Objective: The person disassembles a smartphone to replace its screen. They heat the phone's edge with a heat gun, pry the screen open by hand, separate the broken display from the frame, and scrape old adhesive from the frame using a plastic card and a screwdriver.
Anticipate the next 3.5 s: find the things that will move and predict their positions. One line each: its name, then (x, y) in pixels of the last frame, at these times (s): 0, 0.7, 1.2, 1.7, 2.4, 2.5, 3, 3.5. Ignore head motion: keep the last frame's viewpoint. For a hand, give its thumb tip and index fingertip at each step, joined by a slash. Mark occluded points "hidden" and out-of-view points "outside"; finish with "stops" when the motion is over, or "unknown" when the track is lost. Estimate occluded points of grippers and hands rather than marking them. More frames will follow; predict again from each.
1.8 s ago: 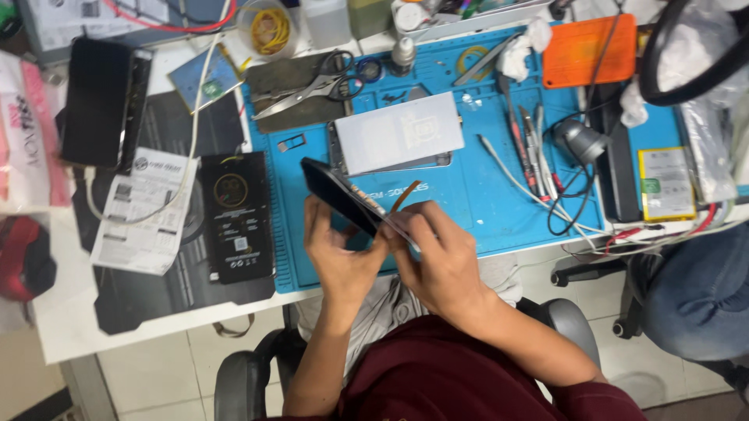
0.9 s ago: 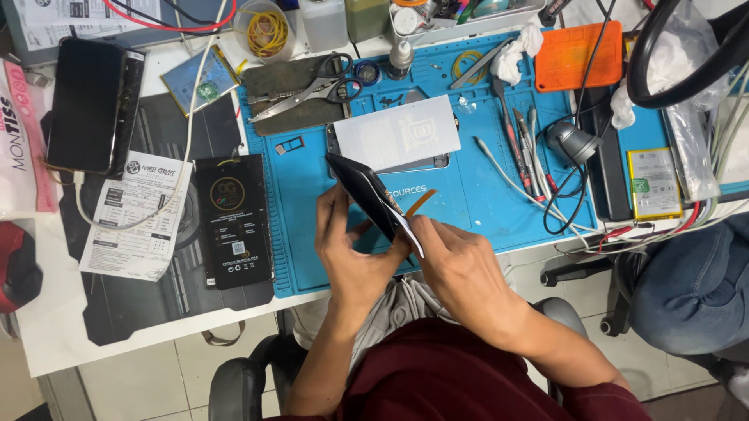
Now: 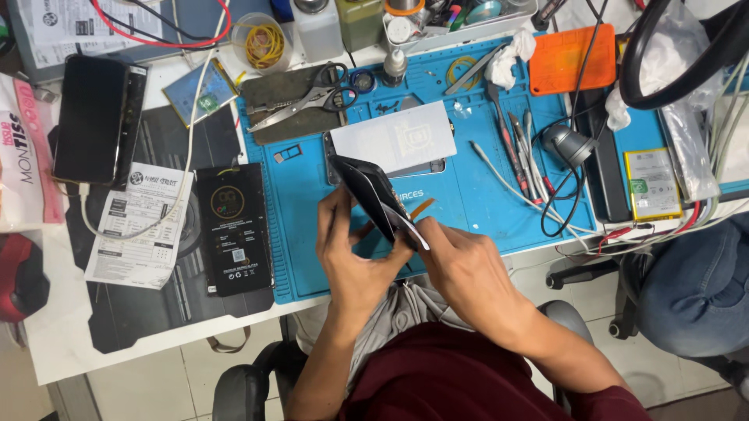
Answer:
phone mid-frame with black pad: (380, 201) (389, 174) (392, 170) (405, 176) (447, 184) (449, 183) (415, 206) (413, 208)
phone display with orange flex cable: (364, 200) (350, 210) (354, 209) (351, 213) (309, 242) (304, 246) (272, 199) (246, 108)
white plastic pry card with orange and blue logo: (410, 228) (422, 201) (468, 160) (454, 188) stops
left hand: (411, 230)/(351, 175) (367, 234)/(368, 221) (365, 233)/(366, 223) (348, 233)/(352, 222) (302, 230)/(324, 192) (265, 228)/(325, 192) (207, 151)/(288, 143) (249, 76)/(240, 54)
right hand: (425, 245)/(427, 235) (427, 218)/(439, 219) (471, 175)/(484, 147) (437, 180)/(437, 169) (482, 205)/(478, 189) (484, 204)/(479, 188) (446, 218)/(440, 206) (444, 220)/(439, 207)

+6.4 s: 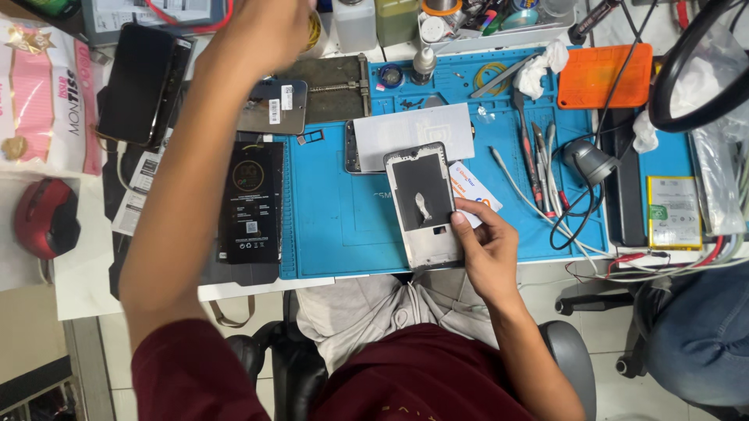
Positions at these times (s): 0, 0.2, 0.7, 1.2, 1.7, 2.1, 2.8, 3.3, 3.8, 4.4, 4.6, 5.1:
phone mid-frame with black pad: (425, 207) (419, 209) (392, 224) (398, 224) (397, 222) (399, 222) (394, 221) (394, 221) (405, 225) (406, 224) (408, 227) (418, 216)
phone display with orange flex cable: (252, 105) (252, 105) (264, 98) (336, 83) (333, 94) (338, 93) (346, 99) stops
white plastic pry card with orange and blue logo: (470, 194) (470, 194) (413, 174) (419, 172) (424, 170) (468, 173) (427, 196) (428, 199) (454, 183) (467, 165) (472, 160) (544, 174)
right hand: (454, 216)/(450, 204) (451, 210)/(445, 199) (412, 201)/(404, 193) (416, 207)/(411, 193) (421, 204)/(413, 189) (453, 203)/(447, 193) (405, 241)/(410, 217) (418, 226)/(419, 217) (429, 221)/(436, 199) (409, 236)/(438, 181) (420, 237)/(443, 178) (435, 242)/(489, 189)

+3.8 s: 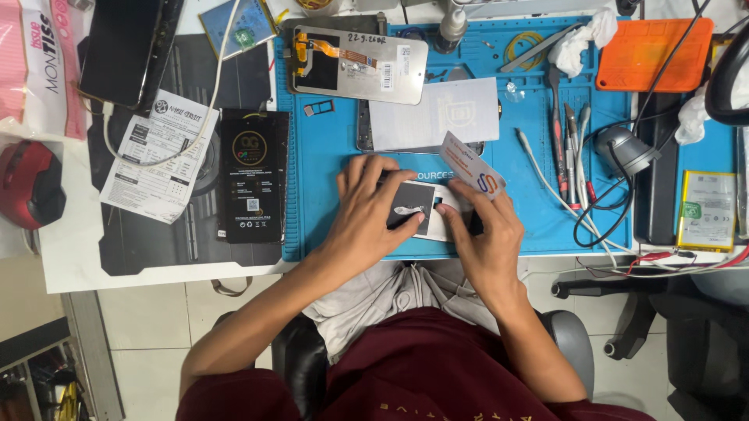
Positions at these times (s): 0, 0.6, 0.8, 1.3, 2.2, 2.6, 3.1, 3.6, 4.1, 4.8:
phone mid-frame with black pad: (419, 210) (421, 210) (425, 214) (439, 204) (453, 194) (449, 199) (441, 206) (442, 197) (442, 191) (444, 187)
white plastic pry card with orange and blue logo: (472, 166) (488, 147) (494, 143) (577, 163) (549, 166) (549, 178) (545, 195) (543, 186) (536, 177) (528, 169)
left hand: (419, 221)/(410, 176) (408, 204)/(406, 171) (406, 211)/(383, 153) (448, 243)/(439, 222) (459, 248)/(450, 223) (458, 240)/(459, 228) (452, 245)/(445, 233) (454, 230)/(447, 226) (455, 222)/(444, 214) (441, 196)/(439, 201)
right hand: (444, 206)/(455, 183) (422, 222)/(457, 164) (435, 224)/(465, 162) (455, 233)/(520, 179) (492, 223)/(513, 201) (491, 236)/(508, 216) (487, 248)/(504, 229) (486, 237)/(501, 218) (483, 226)/(499, 209) (479, 213)/(492, 196)

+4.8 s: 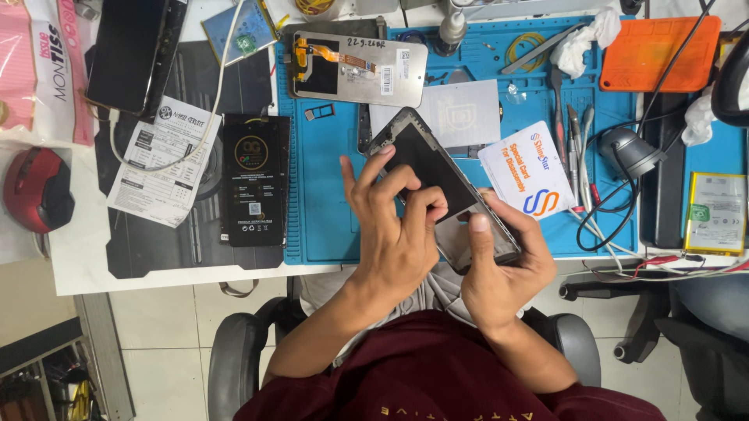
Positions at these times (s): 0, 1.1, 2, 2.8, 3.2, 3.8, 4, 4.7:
phone mid-frame with black pad: (442, 191) (451, 189) (430, 189) (412, 196) (408, 197) (412, 196) (411, 197) (413, 190)
white plastic pry card with orange and blue logo: (527, 172) (541, 180) (499, 151) (486, 170) (489, 173) (492, 175) (489, 177) (483, 166)
left hand: (440, 199)/(438, 204) (451, 202)/(444, 210) (322, 213)/(309, 192) (418, 225)/(384, 187) (423, 228)/(387, 180) (424, 236)/(376, 161) (427, 233)/(381, 165) (415, 217)/(382, 157)
right hand: (478, 217)/(492, 200) (485, 216)/(498, 200) (488, 209)/(486, 187) (447, 224)/(471, 206) (444, 228)/(468, 211) (444, 232)/(470, 213) (444, 234)/(469, 214) (475, 220)/(465, 204)

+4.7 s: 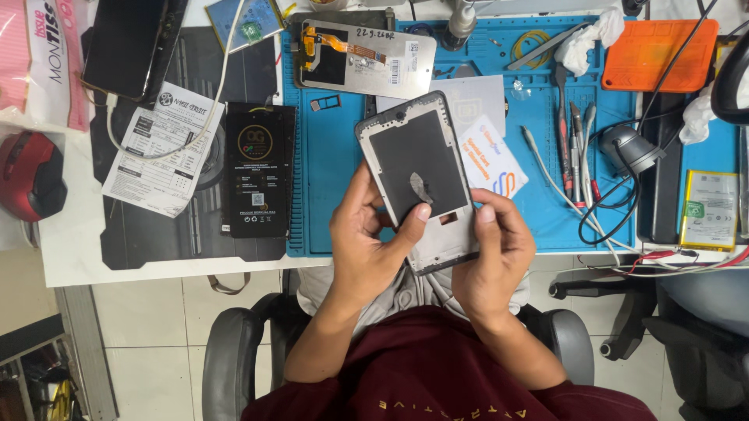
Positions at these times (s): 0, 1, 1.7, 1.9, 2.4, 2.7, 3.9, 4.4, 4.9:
phone mid-frame with black pad: (421, 181) (382, 166) (350, 163) (333, 170) (306, 165) (286, 156) (344, 160) (364, 185) (300, 163)
white plastic pry card with orange and blue logo: (490, 159) (471, 182) (435, 186) (424, 182) (401, 171) (536, 49) (555, 74) (582, 69) (583, 90)
left hand: (425, 208)/(392, 147) (405, 197)/(348, 131) (386, 219)/(303, 154) (379, 217)/(291, 166) (340, 221)/(256, 167) (312, 205)/(238, 139) (315, 205)/(313, 127) (352, 222)/(333, 152) (320, 204)/(256, 153)
right hand: (481, 212)/(471, 197) (458, 229)/(457, 213) (418, 220)/(421, 217) (404, 220)/(410, 216) (399, 207)/(397, 208) (501, 88)/(503, 92) (504, 110)/(526, 84) (489, 124)/(553, 69) (513, 122)/(563, 80)

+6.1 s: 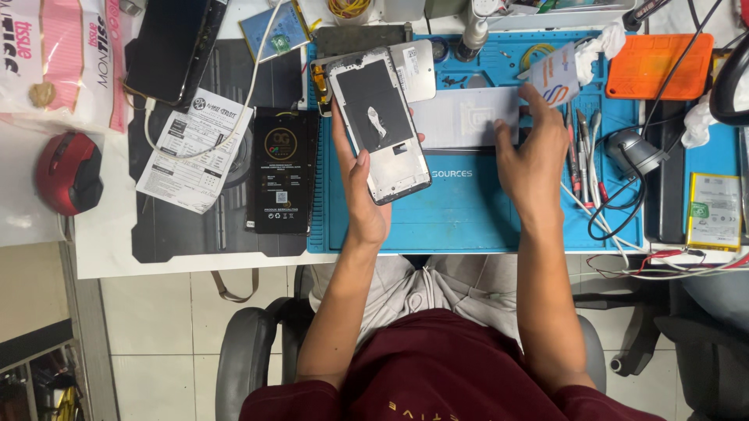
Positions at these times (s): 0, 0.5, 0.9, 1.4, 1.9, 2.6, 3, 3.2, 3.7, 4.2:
phone mid-frame with black pad: (379, 125) (382, 131) (318, 124) (410, 143) (406, 154) (378, 216) (372, 222) (378, 222) (417, 223) (406, 222)
white plastic pry card with orange and blue logo: (555, 76) (506, 149) (442, 186) (465, 188) (468, 179) (382, 21) (343, 19) outside hidden hidden
left hand: (362, 153)/(338, 95) (338, 195)/(341, 108) (272, 197)/(274, 110) (345, 206)/(364, 124) (348, 199)/(368, 130) (364, 252)/(373, 180) (368, 255)/(369, 172) (374, 256)/(377, 171) (417, 262)/(406, 168) (407, 262)/(392, 174)
right hand: (501, 120)/(527, 83) (500, 155)/(520, 155) (451, 188)/(467, 142) (453, 187)/(451, 159) (473, 171)/(472, 148) (401, 9)/outside (353, 1)/outside outside unknown

